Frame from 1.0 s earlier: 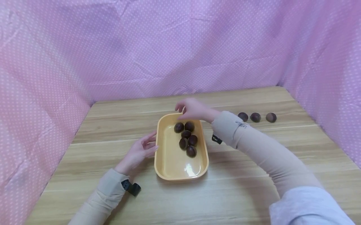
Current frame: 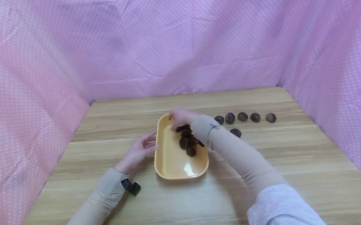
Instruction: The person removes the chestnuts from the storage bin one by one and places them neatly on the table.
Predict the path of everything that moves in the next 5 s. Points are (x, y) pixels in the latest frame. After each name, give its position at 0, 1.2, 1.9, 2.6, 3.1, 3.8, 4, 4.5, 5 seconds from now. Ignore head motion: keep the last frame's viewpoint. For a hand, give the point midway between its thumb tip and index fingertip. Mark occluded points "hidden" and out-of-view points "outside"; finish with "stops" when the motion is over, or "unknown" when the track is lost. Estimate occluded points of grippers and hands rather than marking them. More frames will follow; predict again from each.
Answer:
dark brown chestnut: (178, 129) (175, 129) (173, 127) (169, 118) (174, 121) (201, 136) (208, 136) (225, 135) (245, 127)
right hand: (169, 125) (174, 132) (170, 131) (163, 121) (167, 124) (197, 139) (203, 139) (222, 137) (242, 128)

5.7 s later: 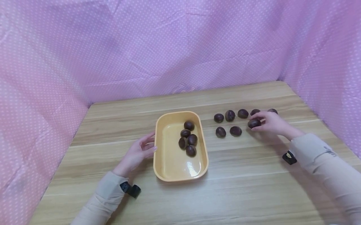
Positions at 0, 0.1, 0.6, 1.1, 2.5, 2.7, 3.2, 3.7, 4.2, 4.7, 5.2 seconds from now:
right hand: (251, 125) (250, 125) (248, 129) (249, 127) (202, 125) (191, 126) (176, 132) (175, 139) (180, 144) (182, 143) (183, 142)

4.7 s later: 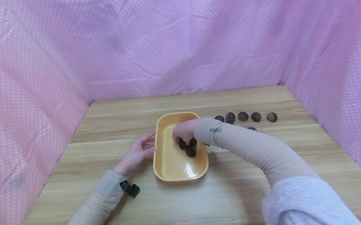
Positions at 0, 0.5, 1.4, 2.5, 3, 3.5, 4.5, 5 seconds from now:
dark brown chestnut: (182, 144) (181, 141) (185, 134) (220, 140) (245, 134) (265, 125) stops
right hand: (182, 143) (183, 142) (183, 137) (218, 141) (244, 135) (266, 126) (266, 130) (267, 129)

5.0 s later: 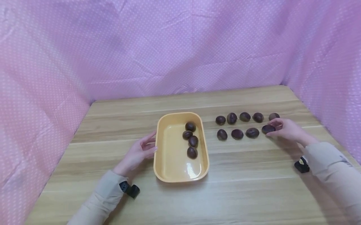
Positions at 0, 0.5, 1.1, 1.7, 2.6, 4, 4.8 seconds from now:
dark brown chestnut: (193, 141) (193, 141) (193, 141) (193, 141) (193, 141) (193, 141) (192, 134)
right hand: (269, 130) (267, 120) (232, 120) (199, 122) (188, 134) (195, 144) (193, 139)

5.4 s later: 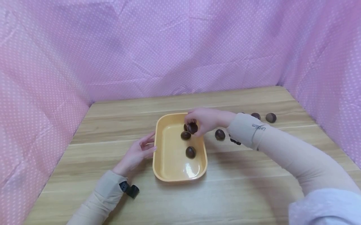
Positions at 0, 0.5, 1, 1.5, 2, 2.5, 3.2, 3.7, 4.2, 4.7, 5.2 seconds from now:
dark brown chestnut: (192, 128) (203, 131) (221, 134) (249, 130) (275, 126) (282, 128) (282, 128) (278, 128) stops
right hand: (192, 132) (200, 135) (220, 136) (248, 132) (275, 128) (282, 130) (282, 130) (283, 129) (279, 123) (251, 127) (221, 135)

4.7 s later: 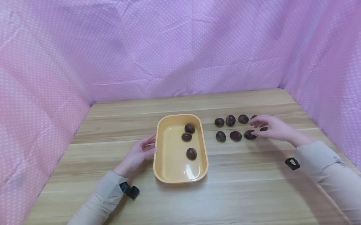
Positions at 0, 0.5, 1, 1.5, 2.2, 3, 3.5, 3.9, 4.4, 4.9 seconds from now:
dark brown chestnut: (191, 154) (191, 154) (191, 154) (191, 154) (191, 153) (189, 148) (194, 132) (207, 134) (218, 148) (224, 149)
right hand: (252, 130) (222, 137) (198, 141) (187, 149) (193, 156) (190, 151) (194, 136) (206, 137) (217, 150) (223, 152)

